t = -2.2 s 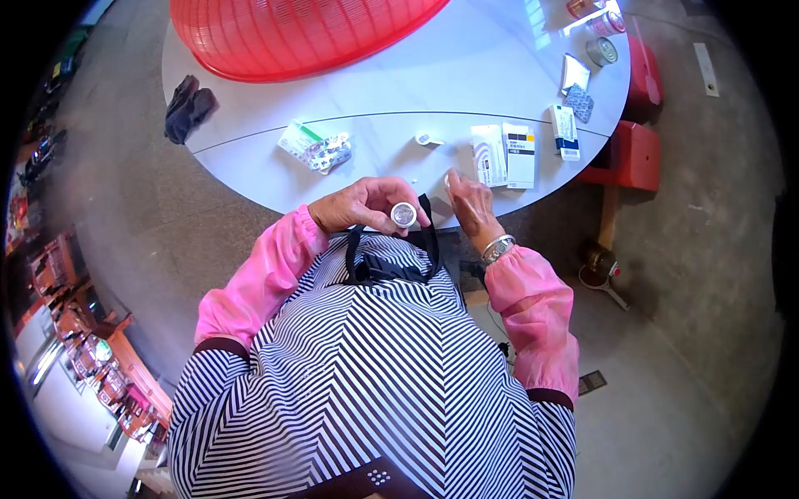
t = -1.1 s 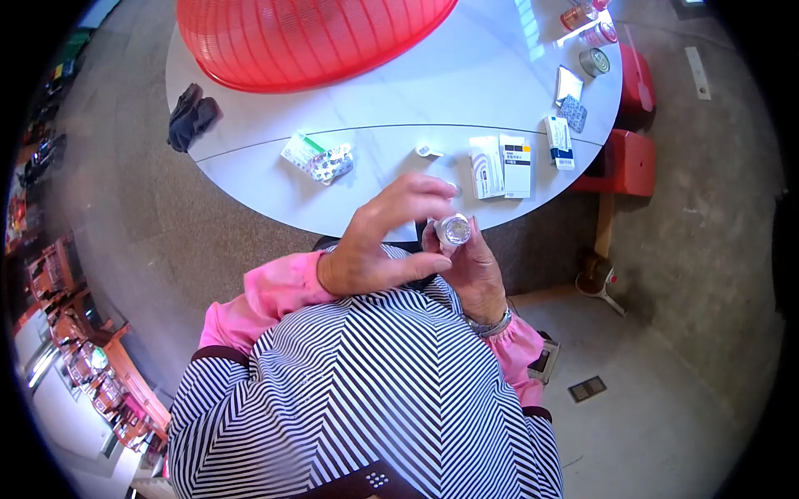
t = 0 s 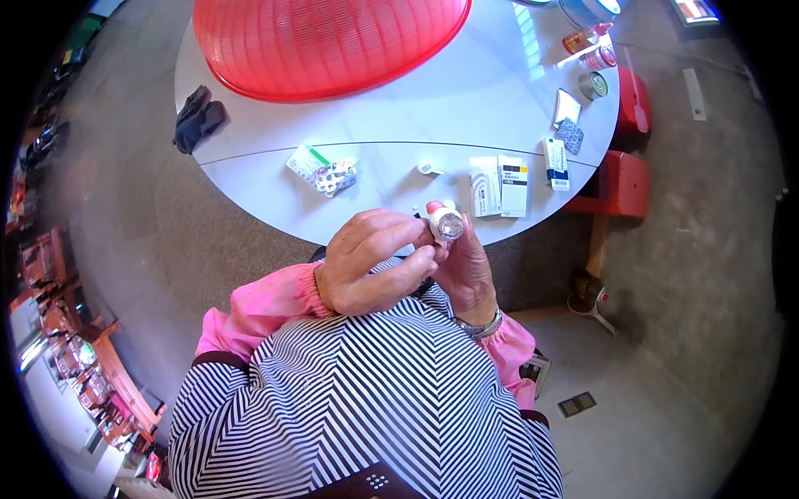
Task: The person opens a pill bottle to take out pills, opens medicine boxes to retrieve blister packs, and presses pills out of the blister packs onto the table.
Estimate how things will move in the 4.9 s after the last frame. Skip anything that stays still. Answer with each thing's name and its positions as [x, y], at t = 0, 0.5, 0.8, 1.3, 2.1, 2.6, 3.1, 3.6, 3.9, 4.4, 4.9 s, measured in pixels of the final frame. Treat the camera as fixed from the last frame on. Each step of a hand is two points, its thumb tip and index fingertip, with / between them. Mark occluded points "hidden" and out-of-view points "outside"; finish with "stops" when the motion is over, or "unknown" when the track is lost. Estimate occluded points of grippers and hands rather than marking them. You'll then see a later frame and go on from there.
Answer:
small white pill bottle with green label: [446, 223] [433, 237] [422, 239] [409, 238] [409, 245] [415, 251] [417, 243] [422, 241] [424, 240] [427, 245] [432, 238]
left hand: [430, 264]/[428, 251] [378, 207]/[391, 207] [351, 167]/[401, 187] [368, 166]/[420, 189] [370, 169]/[417, 198] [379, 174]/[423, 202] [384, 177]/[428, 205] [390, 176]/[431, 205] [393, 177]/[436, 206] [401, 179]/[443, 207] [401, 176]/[445, 203]
right hand: [471, 219]/[428, 208] [456, 227]/[417, 214] [438, 228]/[410, 219] [411, 244]/[413, 221] [412, 251]/[414, 228] [417, 253]/[420, 230] [415, 253]/[423, 230] [423, 250]/[430, 226] [426, 249]/[432, 225] [427, 249]/[431, 227] [434, 242]/[436, 219]

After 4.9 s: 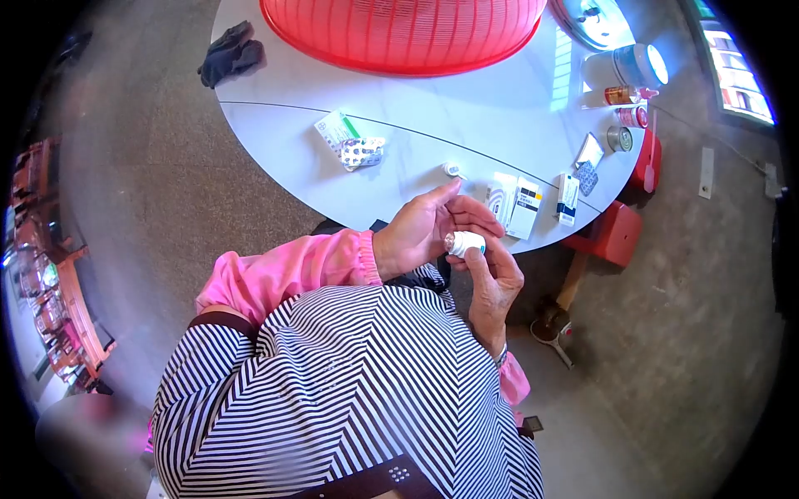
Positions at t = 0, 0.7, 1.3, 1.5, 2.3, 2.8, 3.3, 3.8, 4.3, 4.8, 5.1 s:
small white pill bottle with green label: [466, 245] [477, 236] [476, 236] [475, 239] [456, 229] [453, 225] [443, 240] [470, 254] [459, 239] stops
left hand: [456, 179]/[492, 217] [461, 174]/[502, 211] [481, 157]/[506, 231] [486, 159]/[502, 234] [456, 138]/[501, 212] [453, 143]/[493, 212] [449, 145]/[492, 201] [444, 146]/[482, 194] [442, 154]/[484, 205] [444, 155]/[485, 202] [449, 158]/[485, 209]
right hand: [468, 249]/[473, 227] [471, 249]/[492, 224] [465, 250]/[493, 224] [466, 251]/[494, 227] [450, 243]/[468, 224] [443, 242]/[468, 210] [433, 252]/[456, 222] [460, 265]/[487, 238] [455, 254]/[477, 226] stops

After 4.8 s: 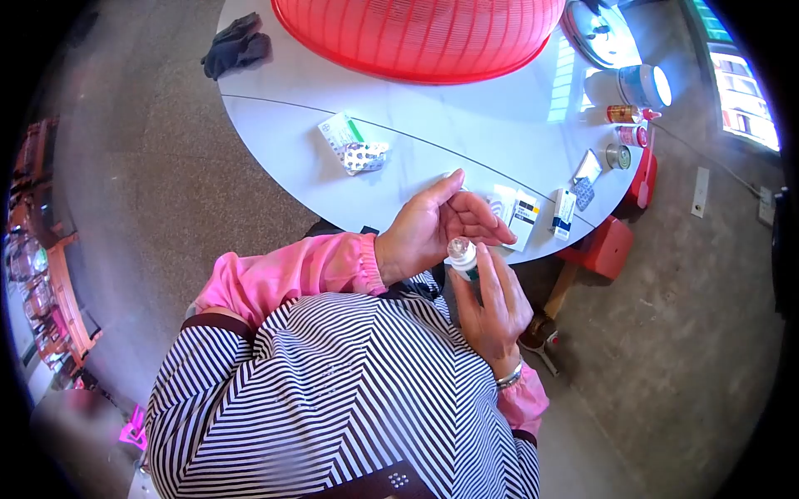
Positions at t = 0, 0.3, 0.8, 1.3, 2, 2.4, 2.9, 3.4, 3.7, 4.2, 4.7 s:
small white pill bottle with green label: [463, 257] [460, 251] [458, 261] [457, 266] [459, 262] [465, 242] [458, 236] [425, 212] [420, 209] [437, 219] [438, 222]
white bottle cap: hidden hidden hidden hidden hidden hidden [488, 228] [464, 222] [459, 219] [450, 228] [450, 230]
left hand: [453, 168]/[492, 219] [459, 172]/[492, 226] [457, 177]/[489, 228] [460, 185]/[488, 231] [448, 196]/[475, 228] [461, 215]/[468, 230] [460, 217]/[461, 252] [421, 194]/[424, 222] [418, 192]/[420, 220] [434, 203]/[425, 224] [436, 208]/[427, 229]
right hand: [457, 270]/[482, 245] [456, 270]/[478, 242] [452, 278]/[474, 249] [449, 285]/[466, 255] [452, 279]/[465, 250] [458, 259]/[479, 234] [457, 247]/[480, 229] [461, 232]/[471, 221] [456, 224]/[465, 220] [446, 236]/[459, 219] [443, 234]/[455, 229]

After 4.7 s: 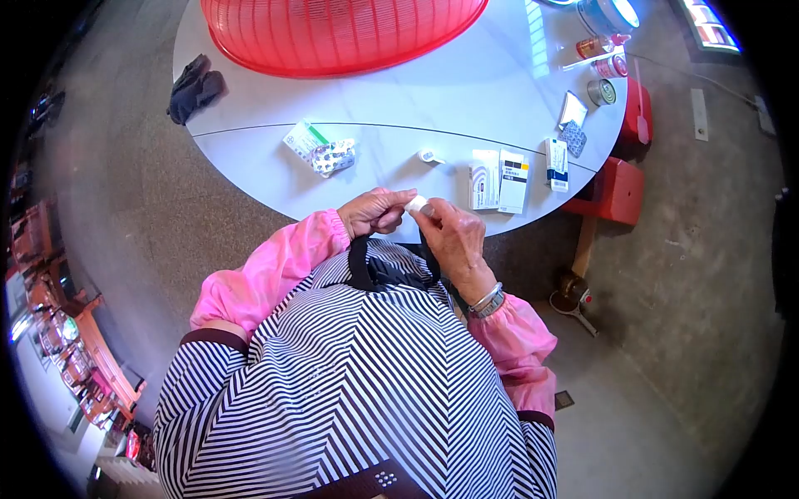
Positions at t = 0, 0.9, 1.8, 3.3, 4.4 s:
small white pill bottle with green label: [415, 203] [421, 194] [449, 142] stops
white bottle cap: [424, 208] [430, 197] [452, 139] stops
left hand: [409, 190]/[404, 213] [412, 181]/[415, 199] [382, 158]/[410, 175] [391, 179]/[393, 191] [477, 197]/[463, 191]
right hand: [417, 214]/[428, 207] [421, 202]/[431, 195] [444, 161]/[451, 151] [436, 203]/[437, 205] [496, 213]/[489, 207]

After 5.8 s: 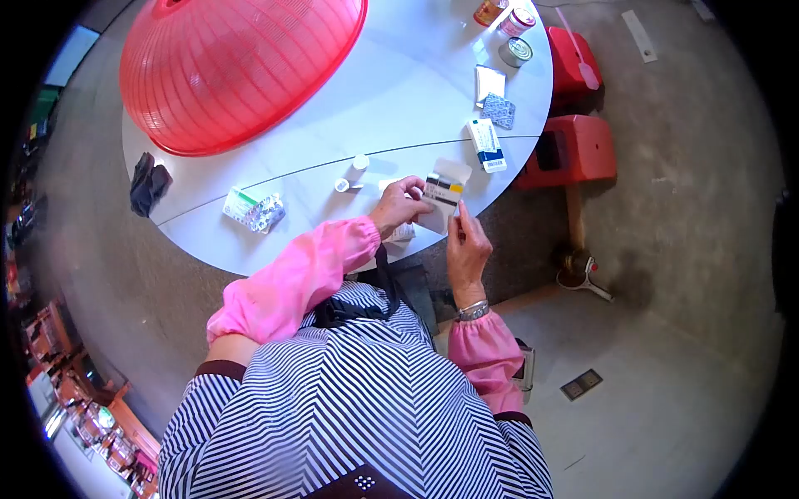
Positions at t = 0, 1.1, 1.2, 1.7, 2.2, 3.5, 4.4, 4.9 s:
white medicine box with black and yellow band: [441, 197] [335, 218] [321, 208] [299, 161] [310, 152] [299, 160] stops
silver blister pack of white pills: hidden hidden [367, 234] [363, 213] [355, 214] [325, 254] [324, 256] [331, 265]
left hand: [433, 207]/[429, 195] [322, 236]/[320, 224] [310, 226]/[307, 215] [294, 182]/[279, 170] [298, 154]/[288, 145] [308, 258]/[325, 236] [309, 259]/[324, 244] [320, 266]/[334, 243]
right hand: [454, 221]/[460, 203] [360, 234]/[351, 236] [365, 231]/[356, 235] [389, 237]/[380, 244] [377, 239]/[367, 244] [346, 239]/[341, 247] [345, 249]/[337, 252] [337, 255]/[332, 252]

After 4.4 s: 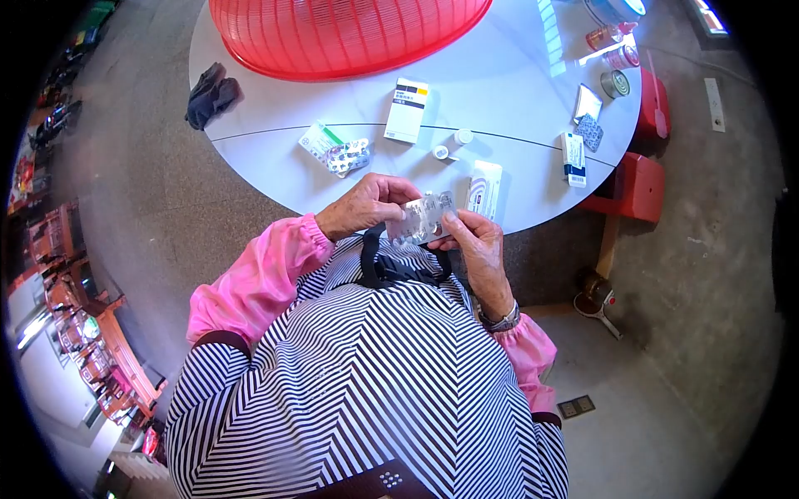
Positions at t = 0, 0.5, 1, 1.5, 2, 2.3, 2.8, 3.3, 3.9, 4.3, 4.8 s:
silver blister pack of white pills: [421, 218] [427, 229] [436, 221] [439, 219] [443, 215] [445, 215] [443, 215] [436, 222] [438, 228] [444, 228] [446, 219]
left hand: [404, 216]/[423, 205] [415, 227]/[436, 207] [424, 217]/[428, 196] [430, 202]/[437, 196] [431, 195]/[437, 191] [434, 202]/[437, 187] [431, 198]/[432, 188] [430, 207]/[442, 195] [423, 208]/[432, 202] [438, 216]/[442, 202] [439, 202]/[444, 192]
right hand: [449, 216]/[435, 218] [439, 220]/[429, 216] [440, 211]/[436, 205] [444, 202]/[437, 197] [449, 203]/[442, 196] [450, 202]/[444, 196] [447, 201]/[444, 191] [443, 208]/[436, 199] [446, 215]/[436, 212] [454, 215]/[447, 208] [453, 203]/[448, 198]

